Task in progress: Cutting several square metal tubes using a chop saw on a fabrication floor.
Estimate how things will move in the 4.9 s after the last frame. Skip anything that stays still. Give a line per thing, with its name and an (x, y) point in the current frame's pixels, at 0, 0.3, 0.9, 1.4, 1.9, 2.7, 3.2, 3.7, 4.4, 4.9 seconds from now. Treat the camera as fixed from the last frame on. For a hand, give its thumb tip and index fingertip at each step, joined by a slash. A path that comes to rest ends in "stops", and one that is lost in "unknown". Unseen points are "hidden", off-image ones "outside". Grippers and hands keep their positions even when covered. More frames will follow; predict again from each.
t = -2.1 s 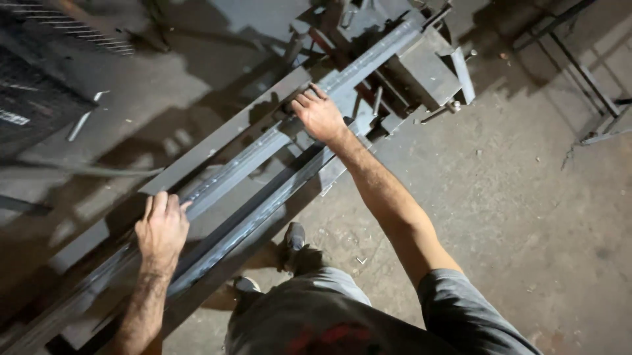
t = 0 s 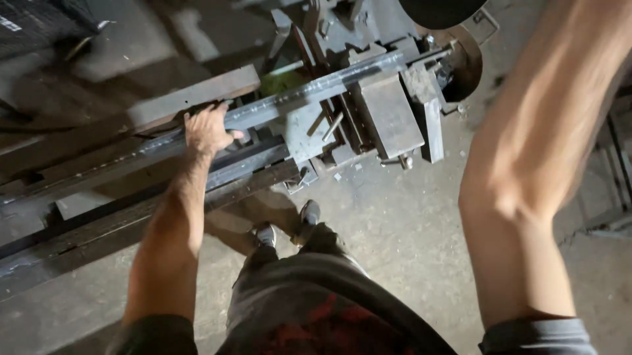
long grey steel tube: (178, 140) (178, 132) (178, 124) (183, 120) (183, 120) (182, 118) (182, 117) (180, 117) (178, 117) (176, 133)
chop saw head with black guard and handle: hidden (448, 47) (433, 77) (425, 86) (426, 83) (426, 80) (428, 83) (427, 85) (432, 88) (432, 91)
left hand: (243, 137)/(227, 105) (245, 130)/(232, 99) (244, 125)/(227, 96) (245, 121)/(227, 96) (247, 121)/(230, 95) (250, 120)/(230, 94) (250, 120)/(234, 92) (249, 118)/(235, 92) (248, 119)/(234, 85) (243, 129)/(231, 97)

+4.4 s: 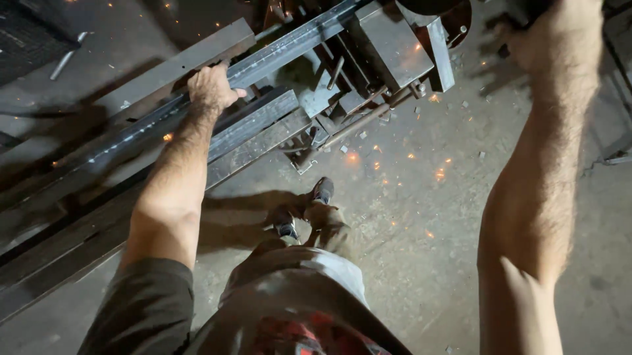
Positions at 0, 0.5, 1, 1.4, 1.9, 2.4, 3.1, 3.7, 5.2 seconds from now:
long grey steel tube: (178, 105) (178, 120) stops
chop saw head with black guard and handle: (430, 5) (430, 8) (431, 11) (432, 14) (431, 16) (432, 16) (427, 15) (420, 14) (423, 19)
left hand: (246, 95)/(226, 63) (243, 105)/(225, 75) (246, 105)/(225, 79) (244, 106)/(224, 80) (245, 106)/(225, 81) (245, 106)/(224, 84) (245, 106)/(224, 84) (245, 106)/(224, 85) (238, 112)/(215, 89)

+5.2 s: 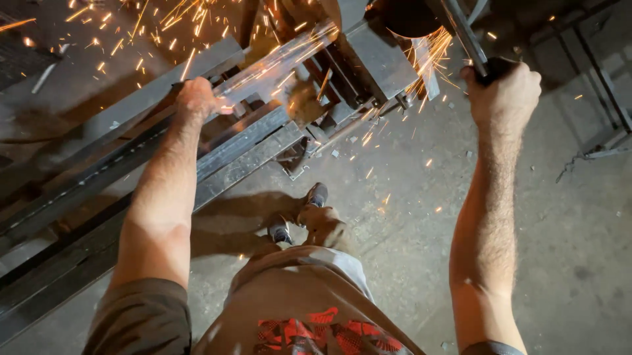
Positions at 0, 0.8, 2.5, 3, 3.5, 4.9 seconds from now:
long grey steel tube: (170, 123) (170, 125) (176, 118) (164, 170) (112, 205) (127, 277)
chop saw head with black guard and handle: (413, 16) (408, 14) outside outside outside hidden
left hand: (230, 113)/(206, 91) (232, 111)/(210, 90) (237, 102)/(219, 90) (230, 146)/(204, 121) (107, 234)/(59, 214) (15, 327)/(18, 310)
right hand: (467, 73)/(489, 70) (464, 73)/(485, 70) (494, 18)/outside unknown

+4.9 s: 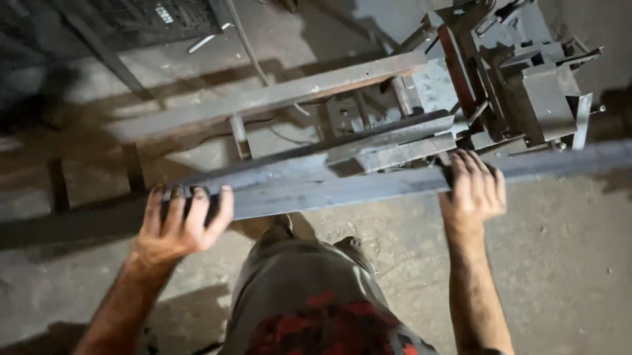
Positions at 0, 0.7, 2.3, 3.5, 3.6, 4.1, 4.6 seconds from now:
long grey steel tube: (306, 194) (295, 209) (302, 139) (300, 113) (297, 111) (300, 118) (303, 120)
left hand: (211, 199)/(221, 186) (344, 235)/(358, 226) unknown
right hand: (440, 160)/(451, 160) (385, 252)/(398, 222) (286, 126)/(260, 127) (256, 122)/(276, 112) (254, 123)/(273, 113) (250, 128)/(267, 117) (254, 131)/(270, 120)

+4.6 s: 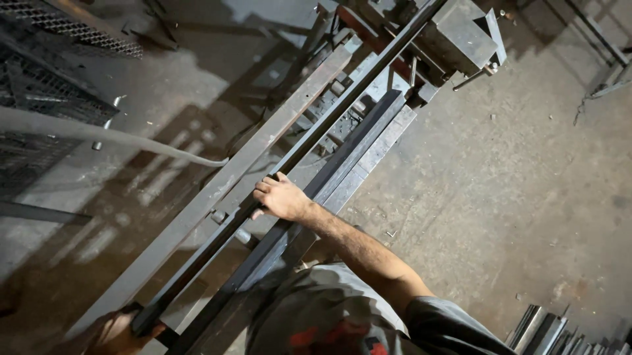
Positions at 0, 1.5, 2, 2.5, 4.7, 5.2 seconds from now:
long grey steel tube: (281, 170) (300, 152) (292, 153) (284, 148) (289, 141) (289, 140)
left hand: (159, 325)/(153, 317) (341, 129)/(313, 108) (340, 123)/(307, 128) (338, 110)/(302, 122) (339, 96)/(310, 87) (338, 95)/(310, 85)

